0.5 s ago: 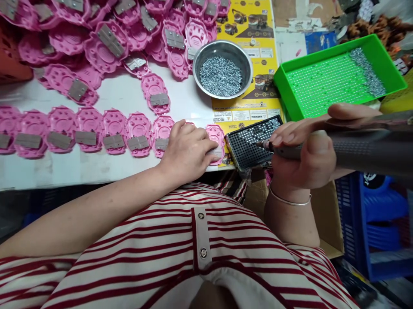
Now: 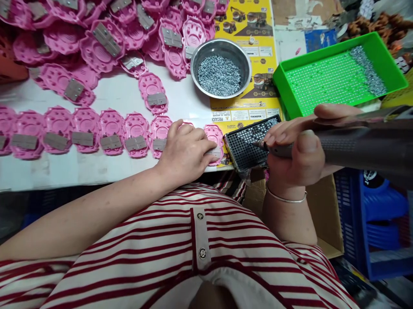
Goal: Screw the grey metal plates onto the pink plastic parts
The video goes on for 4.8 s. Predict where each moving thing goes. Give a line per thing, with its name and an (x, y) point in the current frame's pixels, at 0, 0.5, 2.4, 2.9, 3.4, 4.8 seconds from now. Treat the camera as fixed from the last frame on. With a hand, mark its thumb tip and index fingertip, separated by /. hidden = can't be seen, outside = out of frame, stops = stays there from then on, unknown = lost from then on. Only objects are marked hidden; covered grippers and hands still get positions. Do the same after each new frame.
grey electric screwdriver: (348, 144) (346, 165) hidden (331, 151) (355, 136) (306, 168)
right hand: (296, 136)/(321, 107) (305, 151)/(319, 119) unknown

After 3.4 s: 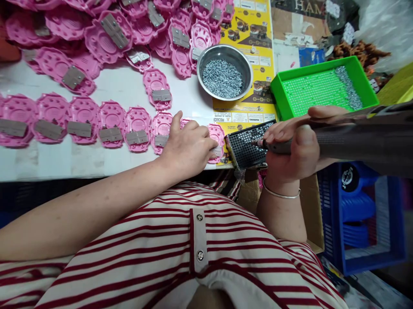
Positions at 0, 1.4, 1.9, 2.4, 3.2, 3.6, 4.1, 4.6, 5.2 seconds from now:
grey electric screwdriver: (342, 140) (305, 164) (304, 158) hidden hidden hidden (299, 171) (294, 153) (290, 176)
left hand: (211, 149)/(213, 149) (212, 156)/(214, 149) (213, 157)/(214, 149) (214, 157)/(214, 150) (224, 162)/(226, 158) (224, 164)/(218, 163) (216, 163)/(216, 145) (213, 156)/(214, 147) (219, 160)/(219, 159)
right hand: (272, 134)/(298, 97) (245, 163)/(262, 133) (239, 159)/(252, 130) unknown

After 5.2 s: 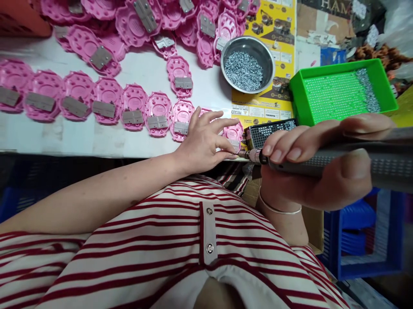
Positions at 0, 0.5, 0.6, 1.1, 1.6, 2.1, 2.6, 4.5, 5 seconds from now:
grey electric screwdriver: (339, 158) (334, 152) (328, 149) (321, 142) (363, 155) (377, 147) (371, 139) hidden hidden
left hand: (234, 154)/(234, 153) (230, 156)/(233, 141) (230, 154)/(231, 141) (228, 150)/(229, 142) (228, 154)/(231, 144) (228, 153)/(229, 145) (227, 156)/(230, 144) (230, 153)/(233, 138) (231, 152)/(232, 140)
right hand: (351, 149)/(356, 125) (302, 152)/(319, 124) (287, 149)/(306, 121) (258, 141)/(271, 118) (335, 140)/(357, 118) (342, 124)/(359, 112) (334, 116)/(350, 105) unknown

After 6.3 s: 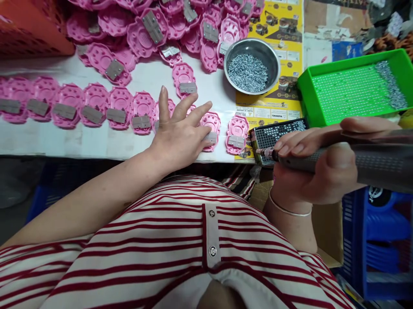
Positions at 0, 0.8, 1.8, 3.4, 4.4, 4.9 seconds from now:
grey electric screwdriver: (348, 160) hidden (376, 128) (301, 118) (381, 130) (375, 121)

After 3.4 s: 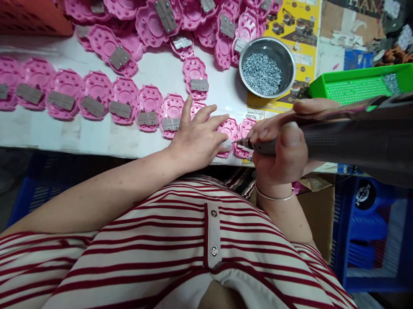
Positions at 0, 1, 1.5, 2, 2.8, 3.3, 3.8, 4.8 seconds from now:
grey electric screwdriver: (336, 137) (404, 152) (400, 142) (393, 172) (347, 179) (320, 157) (310, 149) (319, 140)
left hand: (224, 144)/(224, 143) (222, 144)/(224, 144) (224, 146)/(225, 144) (234, 154)/(242, 139) (226, 165)/(232, 132) (222, 152)/(227, 138) (223, 152)/(230, 138) (221, 150)/(230, 142)
right hand: (285, 136)/(302, 106) outside (365, 122)/(386, 105) unknown

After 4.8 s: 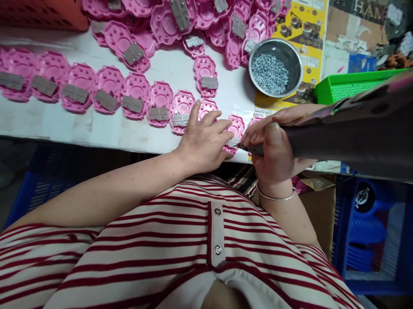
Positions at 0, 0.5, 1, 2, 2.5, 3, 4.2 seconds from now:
grey electric screwdriver: (332, 137) outside (408, 140) (365, 159) (344, 141) hidden outside
left hand: (229, 148)/(237, 140) (235, 150)/(239, 140) (238, 153)/(238, 140) (234, 149)/(235, 134) (233, 145)/(238, 137) (232, 144)/(237, 138) (234, 151)/(237, 140)
right hand: (260, 128)/(257, 114) outside (378, 114)/(399, 105) (310, 133)/(308, 108) (280, 130)/(300, 105) unknown

